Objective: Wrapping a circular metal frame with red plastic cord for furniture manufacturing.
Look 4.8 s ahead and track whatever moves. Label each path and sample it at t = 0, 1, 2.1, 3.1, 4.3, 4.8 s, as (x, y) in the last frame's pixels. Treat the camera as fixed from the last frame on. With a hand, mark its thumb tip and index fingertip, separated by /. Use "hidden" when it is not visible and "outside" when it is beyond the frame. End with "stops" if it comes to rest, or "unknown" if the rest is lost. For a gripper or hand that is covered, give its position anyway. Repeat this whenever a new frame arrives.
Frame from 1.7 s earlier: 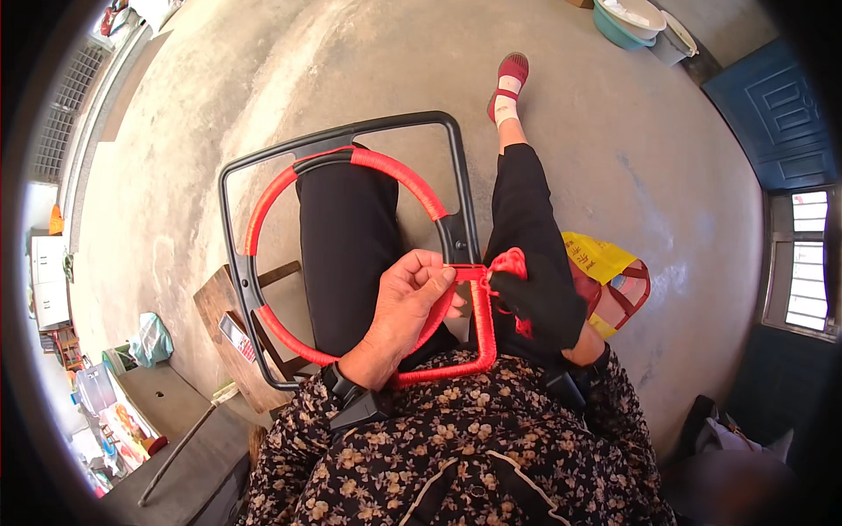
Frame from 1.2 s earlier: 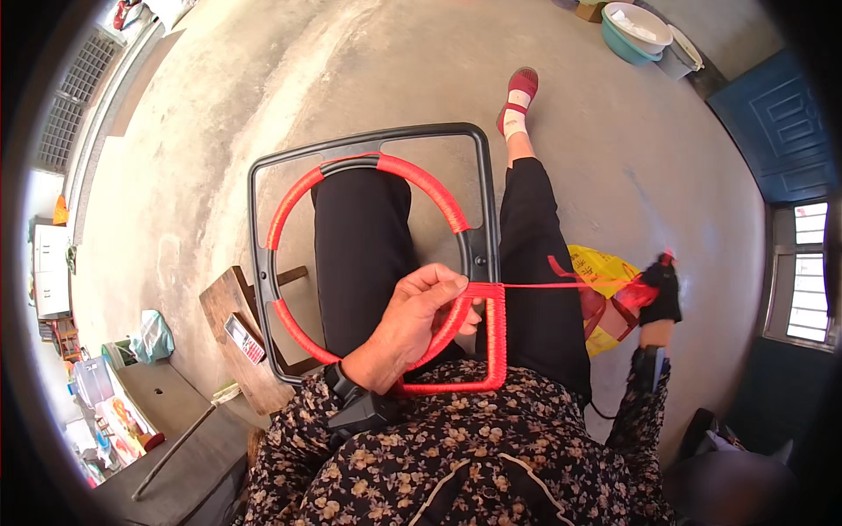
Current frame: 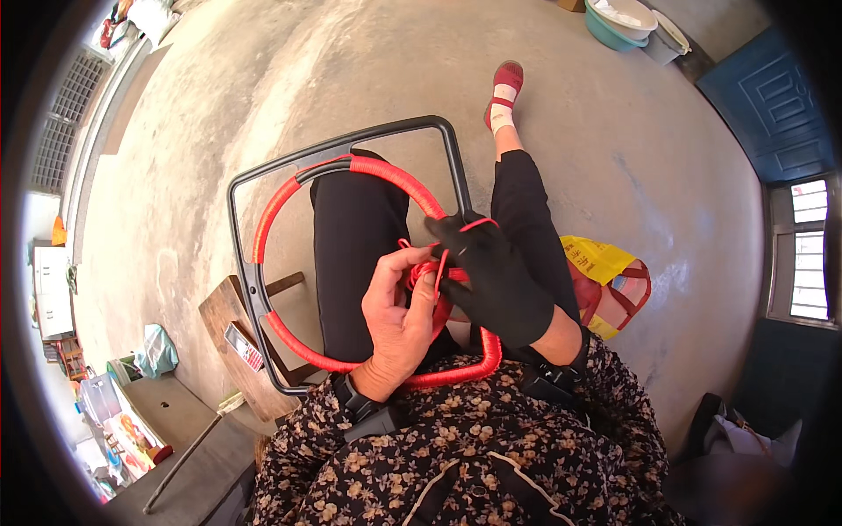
bundle of red plastic cord: (432, 276) (541, 238) (531, 269) (437, 224) (527, 266) (627, 273)
left hand: (432, 274)/(429, 257) (435, 266)/(426, 255) (449, 273)/(449, 276) (431, 265)/(437, 258) (447, 272)/(448, 269) (448, 270)/(449, 284)
right hand: (452, 278)/(439, 225) (569, 246)/(575, 210) (538, 246)/(523, 245) (513, 249)/(505, 235) (511, 285)/(500, 278) (652, 238)/(642, 235)

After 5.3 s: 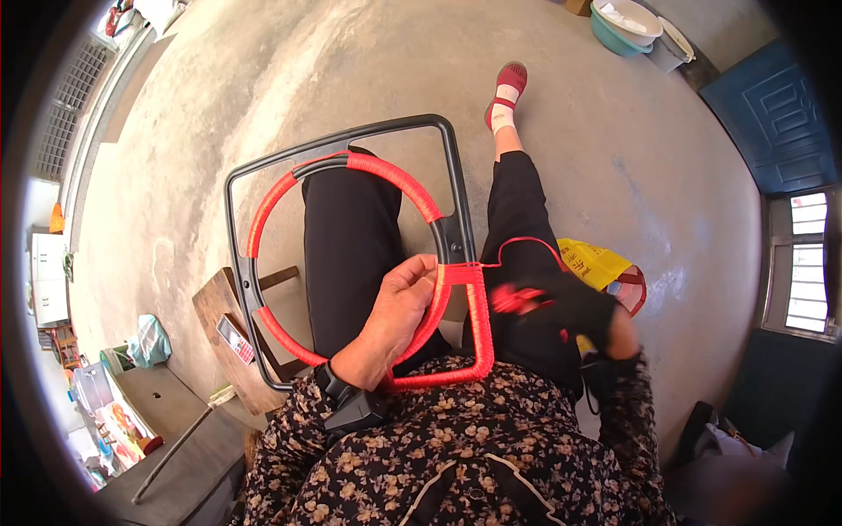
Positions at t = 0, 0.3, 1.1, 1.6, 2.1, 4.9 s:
bundle of red plastic cord: (518, 301) (422, 261) (649, 263) (501, 267) (530, 267) (607, 268)
left hand: (435, 266)/(443, 271) (429, 267)/(433, 261) (435, 264)/(432, 256) (432, 256)/(439, 253) (435, 255)/(441, 267) (439, 262)/(441, 276)
right hand: (536, 310)/(527, 283) (487, 228)/(492, 190) (656, 252)/(651, 247) (547, 222)/(537, 221) (543, 235)/(542, 241) (619, 240)/(610, 228)

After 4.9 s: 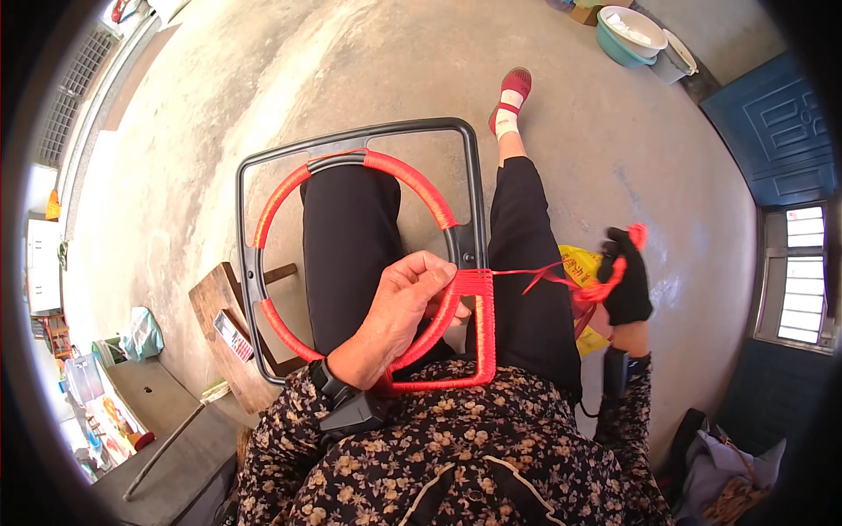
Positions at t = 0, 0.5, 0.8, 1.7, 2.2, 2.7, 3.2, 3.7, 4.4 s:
black metal frame with red-wrapped ring: (359, 258) (352, 256) (341, 269) (344, 272) (346, 273) (353, 266) stops
bundle of red plastic cord: (608, 274) (562, 282) (418, 284) (628, 254) (498, 293) (530, 285) (450, 260) (417, 234) (620, 257)
left hand: (446, 261)/(448, 276) (436, 261)/(451, 266) (430, 283)/(437, 278) (434, 275)/(435, 283) (432, 271)/(439, 280) (442, 271)/(446, 285) (423, 251)/(437, 247) (432, 261)/(445, 261) (441, 265)/(445, 253)
right hand: (621, 246)/(612, 235) (575, 293)/(563, 274) (448, 301)/(450, 236) (622, 242)/(619, 238) (500, 299)/(489, 290) (538, 251)/(536, 237) (479, 253)/(477, 229) (481, 282)/(472, 274) (555, 253)/(543, 241)

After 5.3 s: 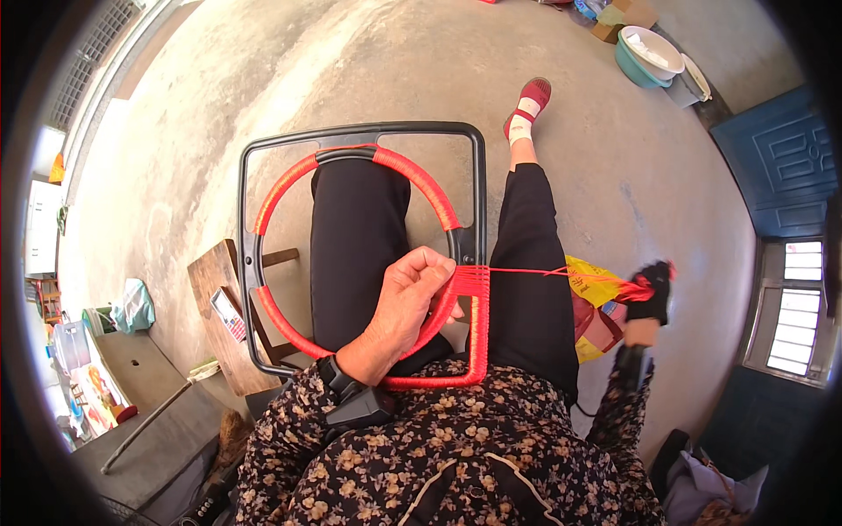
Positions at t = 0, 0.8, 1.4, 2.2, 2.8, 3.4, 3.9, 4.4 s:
bundle of red plastic cord: (635, 287) (499, 295) (447, 242) (549, 255) (523, 255) (495, 266) (530, 256) (447, 259)
left hand: (445, 259)/(450, 273) (440, 264)/(452, 265) (403, 260)/(407, 259) (430, 259)/(433, 259) (434, 261)/(440, 270) (442, 272)/(442, 286) (446, 272)/(447, 285) (411, 242)/(440, 244)
right hand: (659, 267)/(655, 269) (471, 262)/(474, 221) (465, 253)/(467, 234) (558, 268)/(548, 250) (495, 247)/(490, 251) (505, 257)/(498, 258) (543, 242)/(530, 241) (492, 245)/(482, 214)

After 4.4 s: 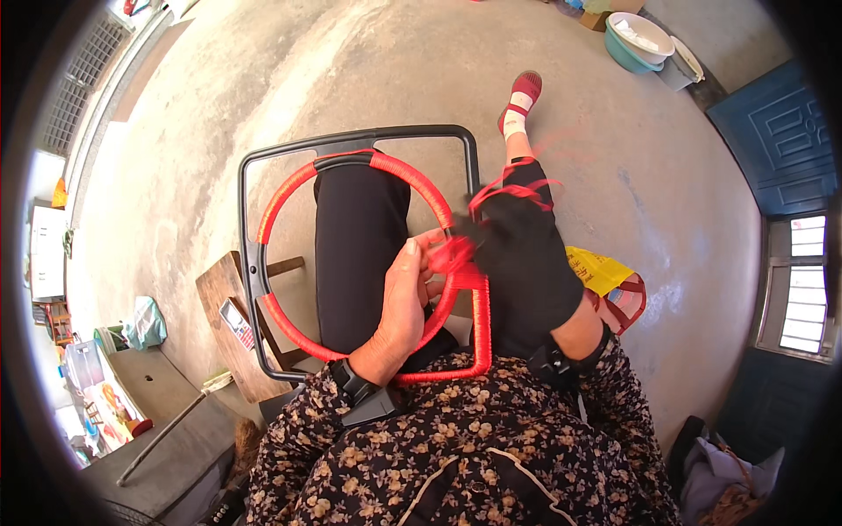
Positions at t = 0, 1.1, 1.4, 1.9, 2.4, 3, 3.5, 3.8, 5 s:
bundle of red plastic cord: (457, 254) (527, 231) (606, 255) (544, 271) (584, 258) (499, 294) (430, 233) (501, 244) (549, 262)
left hand: (420, 238)/(448, 240) (440, 253)/(453, 248) (444, 257)/(449, 249) (447, 258)/(446, 256) (446, 255)/(447, 267) (446, 260)/(459, 263) (435, 263)/(439, 256) (432, 254)/(421, 235) (442, 248)/(448, 259)
right hand: (500, 238)/(488, 207) (543, 236)/(530, 223) (631, 225)/(612, 209) (560, 288)/(551, 274) (591, 252)/(587, 234) (512, 304)/(502, 266) (456, 255)/(449, 202) (540, 233)/(535, 228) (566, 230)/(563, 236)

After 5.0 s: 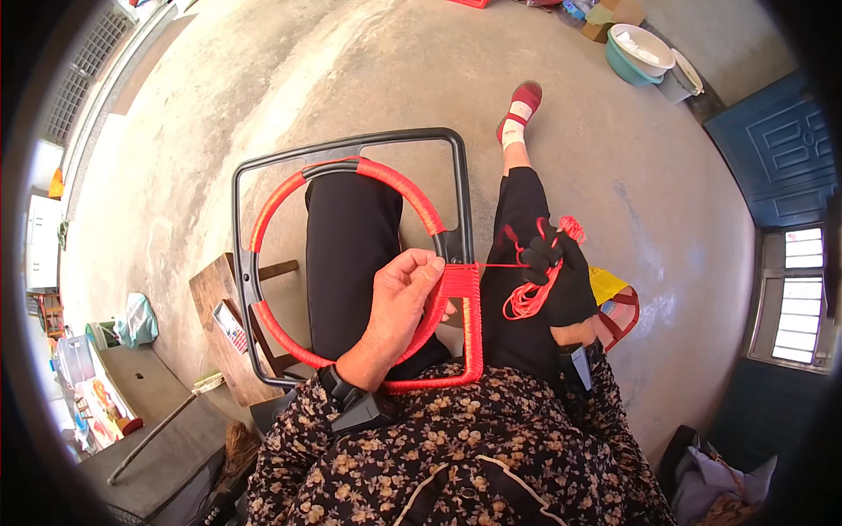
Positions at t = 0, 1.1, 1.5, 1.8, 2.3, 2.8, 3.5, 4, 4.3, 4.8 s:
bundle of red plastic cord: (542, 274) (420, 224) (547, 230) (657, 265) (514, 260) (547, 276) (428, 270) (612, 262) (510, 269) (514, 263)
left hand: (436, 258)/(442, 269) (436, 260)/(444, 258) (435, 256)/(447, 249) (438, 261)/(440, 242) (442, 263)/(442, 262) (432, 258)/(439, 268) (422, 266)/(420, 251) (435, 258)/(435, 254) (436, 257)/(441, 260) (440, 259)/(447, 270)
right hand: (560, 242)/(557, 248) (465, 274)/(460, 268) (584, 275)/(586, 252) (662, 249)/(661, 233) (505, 273)/(498, 268) (534, 289)/(531, 267) (449, 269)/(439, 232) (617, 248)/(610, 240) (525, 292)/(518, 275) (486, 258)/(484, 263)

